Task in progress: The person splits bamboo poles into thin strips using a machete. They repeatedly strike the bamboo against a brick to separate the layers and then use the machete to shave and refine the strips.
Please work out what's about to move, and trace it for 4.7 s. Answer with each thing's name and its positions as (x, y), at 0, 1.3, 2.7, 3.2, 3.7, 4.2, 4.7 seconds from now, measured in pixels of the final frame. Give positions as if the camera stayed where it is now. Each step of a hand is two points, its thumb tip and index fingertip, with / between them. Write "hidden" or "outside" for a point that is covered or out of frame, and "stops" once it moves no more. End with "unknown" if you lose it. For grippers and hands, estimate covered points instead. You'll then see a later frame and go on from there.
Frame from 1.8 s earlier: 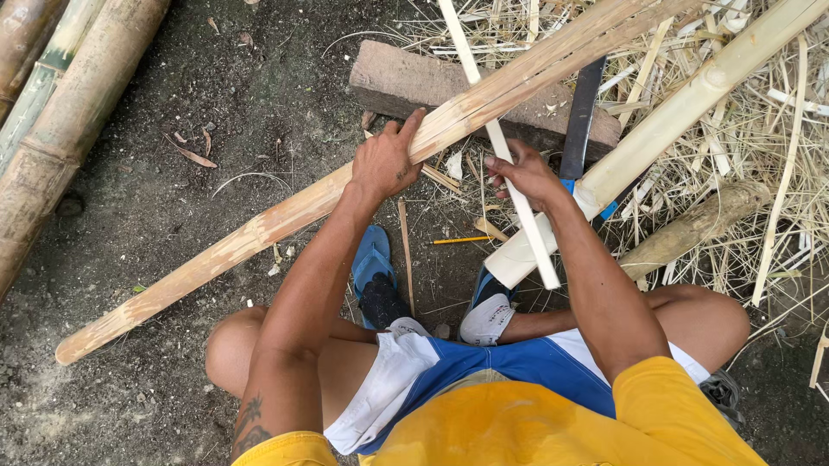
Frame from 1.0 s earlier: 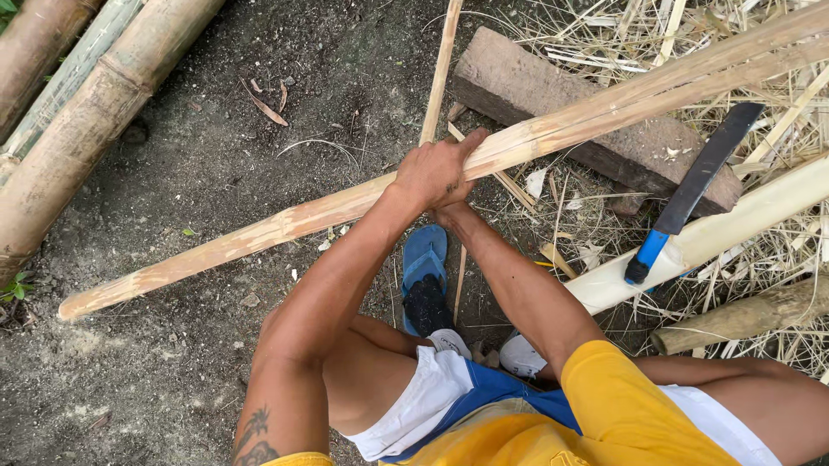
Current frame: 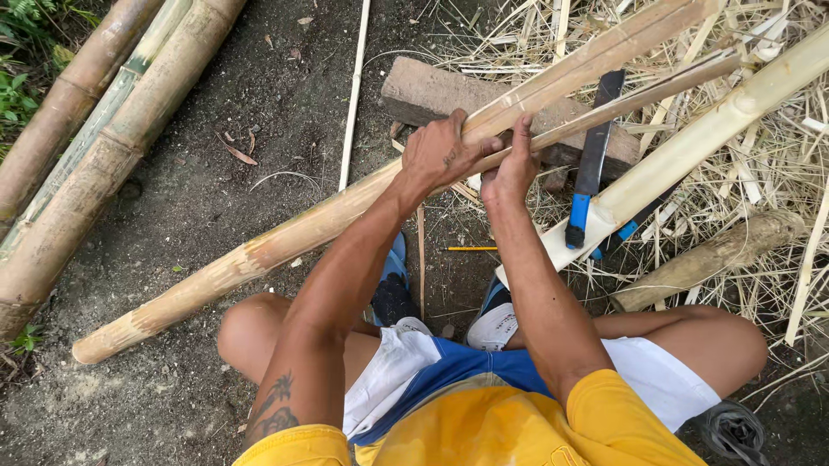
tan bamboo slat split into strips: (453, 140) (455, 118) (475, 169) (422, 114) (333, 5) (457, 109) (489, 203)
tan bamboo slat split into strips: (557, 133) (434, 281) stops
left hand: (498, 145)/(462, 127) (507, 124)/(469, 107) (445, 204)/(423, 191) (478, 88)/(450, 95) outside/(341, 1) (473, 121)/(448, 109) (455, 206)/(479, 189)
right hand: (530, 118)/(520, 120) (553, 126)/(559, 112) (590, 140)/(557, 135) (552, 141)/(525, 165) (571, 200)/(552, 215) (581, 183)/(551, 197) (482, 229)/(483, 224)

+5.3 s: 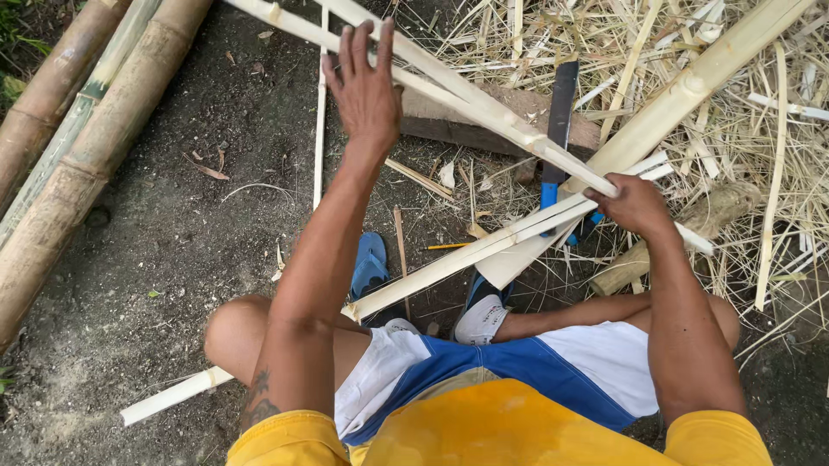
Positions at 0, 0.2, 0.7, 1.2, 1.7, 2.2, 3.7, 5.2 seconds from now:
tan bamboo slat split into strips: (466, 101) (466, 86) (355, 67) (265, 68) (282, 88) stops
tan bamboo slat split into strips: (421, 278) (421, 278) (421, 278) (421, 278) (411, 277) (472, 192) (433, 153) (534, 220)
left hand: (393, 92)/(393, 30) (458, 170)/(441, 125) (411, 197)/(401, 188) (321, 163)/(292, 147) (472, 276)/(490, 232) (491, 176)/(481, 183) (437, 168)/(417, 164) (146, 11)/(155, 23)
right hand: (587, 197)/(597, 196) (501, 164)/(509, 166) (384, 155)/(388, 159) (371, 162)/(369, 159) (504, 173)/(497, 176) (549, 168)/(538, 161) (515, 126)/(493, 127) (594, 195)/(568, 206)

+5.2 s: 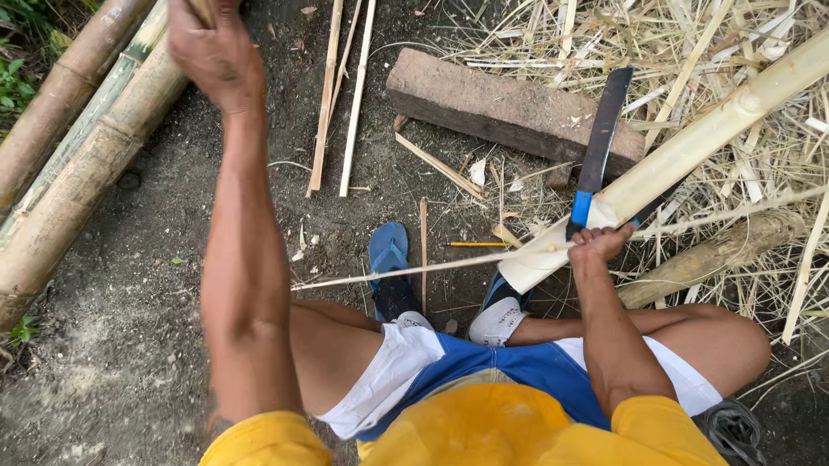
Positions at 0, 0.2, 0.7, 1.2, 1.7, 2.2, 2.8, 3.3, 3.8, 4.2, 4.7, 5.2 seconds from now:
tan bamboo slat split into strips: (570, 246) (555, 226) (546, 220) (568, 223) (503, 167) (489, 186) (430, 169) (429, 167) (458, 139) (438, 117) (370, 74) (386, 87)
left hand: (218, 1)/(223, 11) (357, 18)/(354, 34) (522, 120)/(503, 125) (454, 113)/(441, 125) (520, 175)/(497, 161) (473, 203)/(484, 179) (409, 168)/(431, 156) (460, 183)/(486, 178) (432, 144)/(407, 113) (438, 206)/(452, 210) (364, 156)/(359, 143) (467, 193)/(467, 184)
right hand: (633, 224)/(603, 232) (598, 204)/(571, 218) (634, 193)/(610, 208) (683, 188)/(669, 209) (569, 180)/(548, 197) (557, 189)/(540, 163) (576, 185)/(557, 184) (542, 217)/(545, 207) (509, 233)/(512, 232) (442, 189)/(451, 189) (438, 165)/(440, 162) (560, 194)/(584, 191)

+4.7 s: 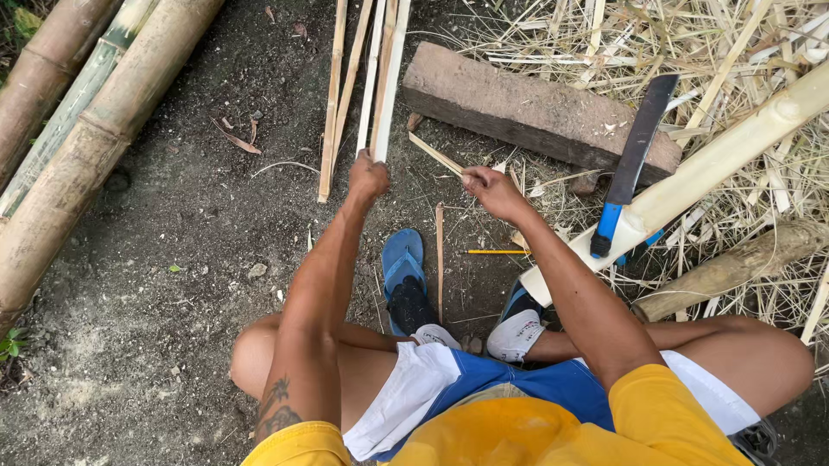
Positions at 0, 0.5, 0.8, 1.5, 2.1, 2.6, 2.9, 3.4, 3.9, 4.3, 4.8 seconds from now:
tan bamboo slat split into strips: (387, 75) (409, 103) stops
blue-handled machete: (630, 162) (637, 153) (626, 164) (730, 173) (655, 156) (619, 169) (652, 168) (693, 168) (700, 176) (681, 170) (783, 166)
wide half bamboo pole: (719, 158) (719, 158) (705, 179) (724, 149) (674, 90) (680, 92) (662, 62) (700, 51) (701, 66) (721, 55) (721, 58)
left hand: (380, 164)/(374, 148) (490, 205)/(489, 193) (547, 278)/(536, 260) (561, 212)/(532, 209) (529, 244)/(522, 208) (525, 156)/(524, 160) (509, 98)/(489, 91) (511, 91)/(469, 66) (515, 91)/(476, 59) (523, 76)/(484, 49) (530, 85)/(499, 50)
right hand: (464, 179)/(464, 173) (588, 205)/(614, 202) (589, 225)/(615, 218) (667, 205)/(672, 222) (608, 216)/(618, 230) (602, 233)/(625, 227) (653, 244)/(671, 220) (718, 232)/(719, 221) (753, 219)/(759, 211) (694, 258)/(699, 246) (819, 238)/(819, 227)

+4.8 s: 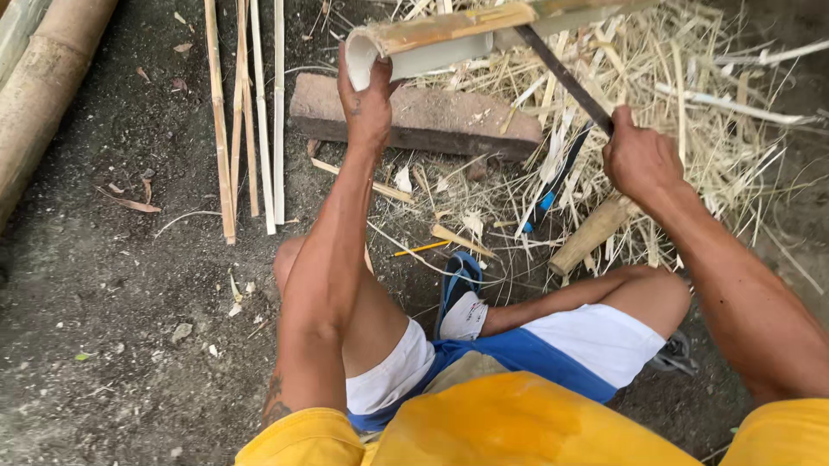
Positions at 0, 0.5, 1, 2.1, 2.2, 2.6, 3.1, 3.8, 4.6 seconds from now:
blue-handled machete: (580, 93) (569, 113) (507, 145) (524, 124) (504, 125) (466, 195) (449, 184) (458, 180) (470, 183)
wide half bamboo pole: (518, 22) (523, 16) (503, 27) (333, 48) (340, 59) (333, 62) (351, 64) (369, 77) (371, 93)
left hand: (376, 65)/(341, 40) (388, 64)/(356, 43) (381, 90)/(337, 75) (324, 75)/(296, 72) (342, 86)/(330, 80) (307, 68)/(331, 87) (345, 69)/(331, 60) (365, 98)/(372, 98) (364, 113)/(368, 128)
right hand: (620, 142)/(619, 135) (589, 168)/(593, 153) (551, 167)/(553, 164) (544, 180)/(562, 185) (533, 179)/(550, 176) (518, 167)/(521, 164) (529, 203)/(536, 185) (521, 209)/(528, 193) (514, 202)/(528, 194)

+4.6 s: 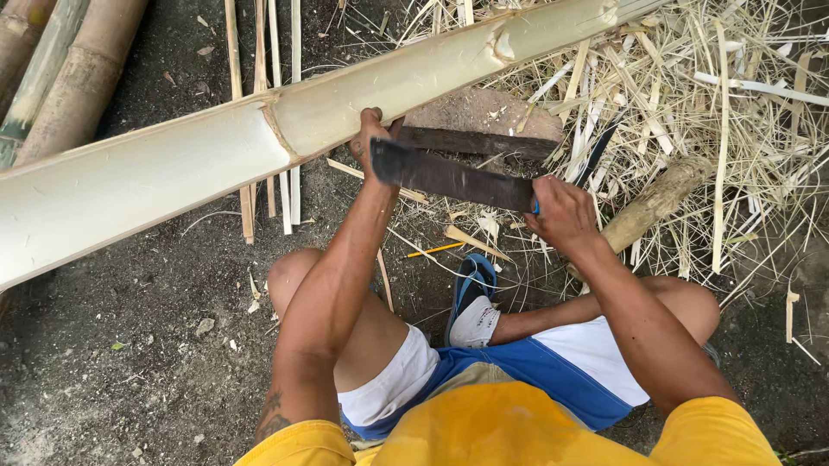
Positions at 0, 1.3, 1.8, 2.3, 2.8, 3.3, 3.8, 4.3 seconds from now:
blue-handled machete: (473, 184) (518, 202) (527, 178) stops
wide half bamboo pole: (382, 88) (430, 92) (427, 99) (399, 173) (381, 197) (346, 168) (292, 126) (292, 188)
long thin pale bamboo strip: hidden hidden hidden hidden (493, 151) (429, 171) (367, 268) (447, 182)
left hand: (374, 109)/(378, 124) (455, 128)/(455, 98) (427, 118)/(427, 102) (408, 211)/(394, 152) (400, 222)/(383, 172) (405, 163)/(388, 96) (349, 115)/(349, 25) (336, 176)/(335, 124)
right hand: (526, 202)/(540, 194) (515, 207)/(533, 208) (527, 159)/(522, 157) (501, 134)/(496, 143) (518, 118)/(498, 123) (497, 117)/(467, 150) (509, 188)/(490, 203) (621, 95)/(586, 115)

